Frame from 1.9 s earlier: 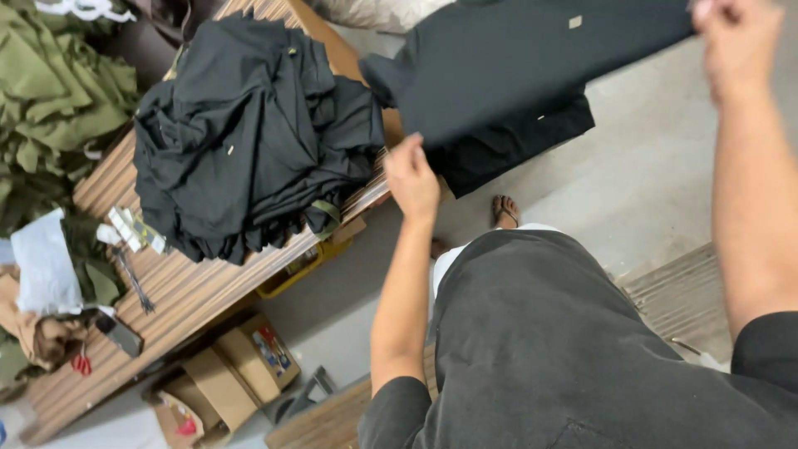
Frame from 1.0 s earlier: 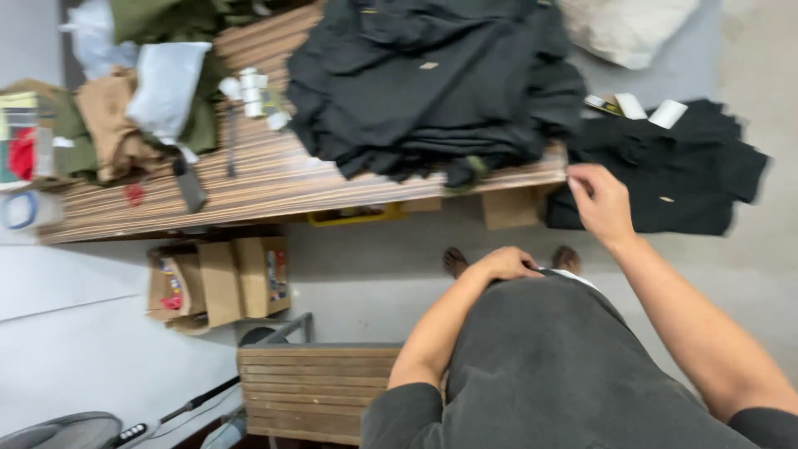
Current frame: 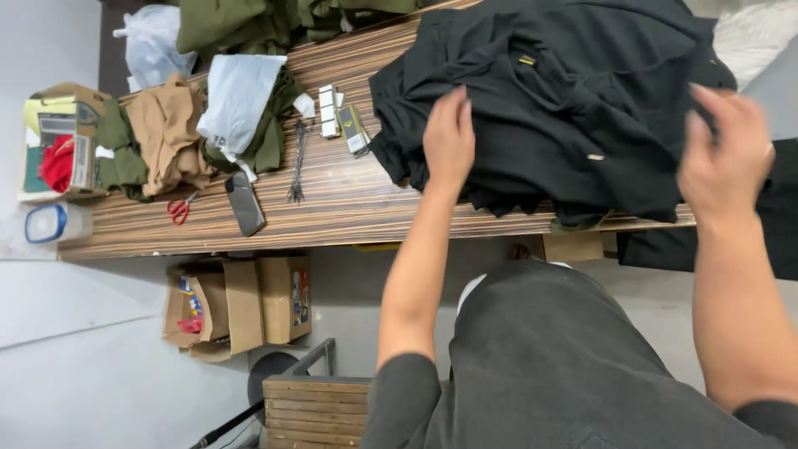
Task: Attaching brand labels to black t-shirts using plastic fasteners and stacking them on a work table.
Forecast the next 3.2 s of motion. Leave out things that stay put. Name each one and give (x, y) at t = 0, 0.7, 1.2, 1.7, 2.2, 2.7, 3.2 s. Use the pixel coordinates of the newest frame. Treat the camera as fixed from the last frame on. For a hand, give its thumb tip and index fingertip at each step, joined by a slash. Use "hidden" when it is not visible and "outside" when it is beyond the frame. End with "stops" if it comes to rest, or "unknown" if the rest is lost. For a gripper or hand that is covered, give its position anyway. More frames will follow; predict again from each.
black t-shirt: (561, 118) (556, 175) (547, 292) (558, 134) (568, 133) (556, 132) (556, 132)
left hand: (467, 105)/(464, 88) (338, 273)/(333, 277) (332, 185)/(330, 184) (466, 22)/outside (482, 112)/(461, 77) (489, 126)/(478, 86) (509, 116)/(495, 82)

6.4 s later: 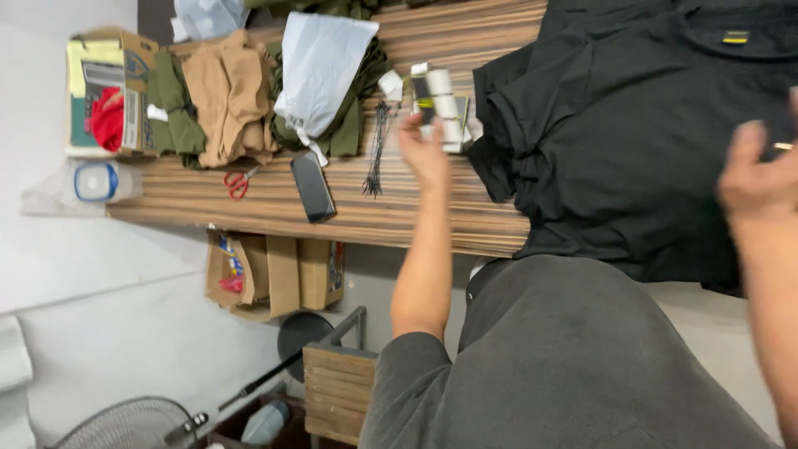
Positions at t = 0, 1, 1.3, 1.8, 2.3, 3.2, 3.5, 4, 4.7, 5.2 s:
black and yellow brand hang tags: (425, 100) (630, 224) (633, 225) (620, 227) (635, 217) (735, 236) (761, 245) (789, 250) (795, 244) (779, 238)
thin black plastic string fastener: hidden hidden hidden (380, 148) (384, 144) (702, 208) (736, 221) (675, 302) (699, 316) outside
left hand: (443, 119)/(423, 114) (374, 150)/(374, 153) (361, 143)/(365, 149) (383, 154)/(387, 164) (389, 154)/(389, 148) (724, 207)/(709, 205) (755, 217)/(750, 222) (783, 223)/(792, 231) outside (793, 218)/(789, 218)

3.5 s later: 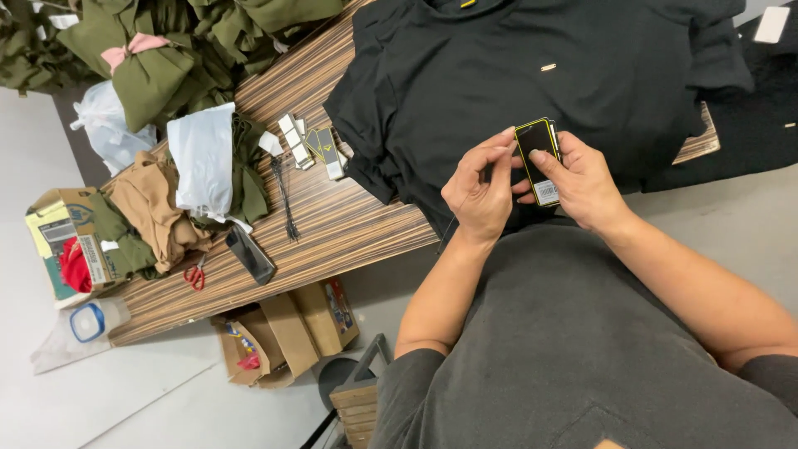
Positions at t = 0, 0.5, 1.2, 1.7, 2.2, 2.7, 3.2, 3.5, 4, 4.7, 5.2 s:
black t-shirt: (524, 87) (524, 87) (524, 87) (524, 87) (524, 87) (524, 87) (524, 87) (524, 87) (524, 87) (568, 85) (569, 91)
black and yellow brand hang tags: (540, 162) (556, 158) (560, 150) (548, 150) (543, 152) (528, 138) (509, 97) (495, 88) (488, 79) stops
thin black plastic string fastener: (499, 155) (481, 242) (503, 246) (539, 121) (540, 117) (512, 99) (476, 83) (481, 40) (482, 22) stops
left hand: (512, 145)/(505, 152) (528, 141)/(531, 146) (542, 134)/(545, 140) (539, 133)/(532, 135) (526, 134)/(516, 126) (516, 108)/(506, 103) (458, 92)/(450, 88) (448, 56)/(441, 50) (456, 6)/(456, 4) outside outside/(464, 9)
right hand: (528, 151)/(525, 152) (541, 146)/(535, 150) (547, 143)/(537, 141) (540, 146)/(523, 142) (535, 145)/(517, 134) (521, 100)/(502, 102) (504, 44)/(502, 43) (486, 43)/(481, 36) (486, 23)/(484, 22) (489, 9)/(491, 9) (484, 10)/(489, 11)

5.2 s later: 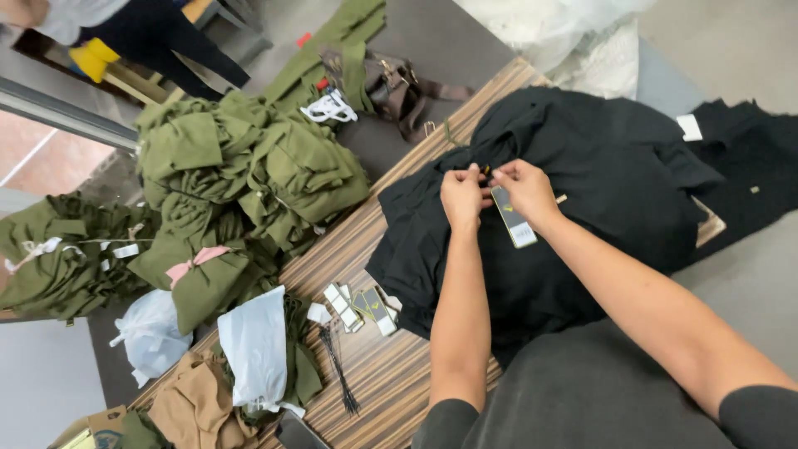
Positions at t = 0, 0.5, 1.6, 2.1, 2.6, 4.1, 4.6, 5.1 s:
black t-shirt: (574, 212) (591, 215) (591, 224) (602, 221) (628, 219) (619, 207) (611, 202) (609, 204)
black and yellow brand hang tags: (512, 216) (513, 216) (496, 231) (515, 232) (523, 229) (511, 230) stops
left hand: (476, 170)/(476, 178) (481, 172)/(480, 180) (480, 177)/(477, 188) (490, 187)/(488, 196) (484, 200)/(483, 206) (476, 195)/(476, 192) stops

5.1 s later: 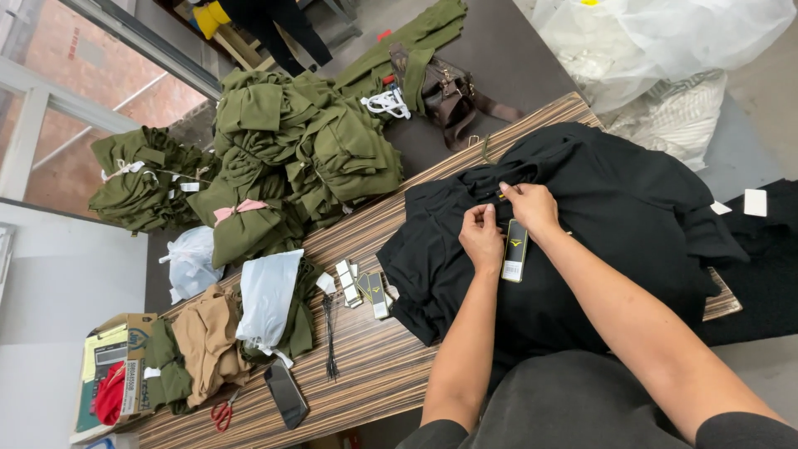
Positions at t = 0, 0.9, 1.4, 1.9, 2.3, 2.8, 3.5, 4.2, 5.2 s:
black t-shirt: (580, 237) (579, 245) (590, 242) (564, 235) (561, 233) (565, 233) (569, 234) (595, 259) (595, 259)
thin black plastic string fastener: (497, 203) (500, 205) (493, 206) (496, 206) (496, 207) (496, 208) (499, 209) (515, 199) (513, 205)
left hand: (488, 207)/(487, 207) (488, 208)/(488, 205) (486, 208)/(486, 206) (485, 210)/(485, 209) (488, 211)/(488, 209) (493, 207)/(487, 200) (497, 213)/(484, 204) (516, 190)/(515, 188) (511, 195)/(509, 193)
right hand: (501, 185)/(506, 194) (500, 186)/(507, 192) (498, 192)/(504, 196) (498, 189)/(505, 197) (496, 190)/(503, 197) (494, 198)/(502, 200) (497, 197)/(506, 199) (505, 191)/(508, 206) (516, 194)/(508, 203)

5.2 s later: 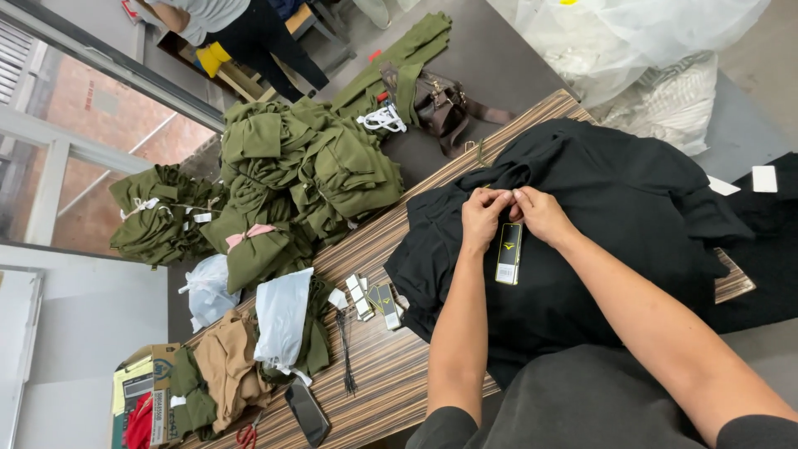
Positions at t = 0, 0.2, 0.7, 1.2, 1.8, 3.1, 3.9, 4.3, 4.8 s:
right hand: (515, 193)/(509, 202) (515, 192)/(508, 204) (513, 194)/(505, 208) (686, 51)/(684, 59) (769, 22)/(765, 22) (515, 198)/(514, 203) (513, 198)/(511, 204) stops

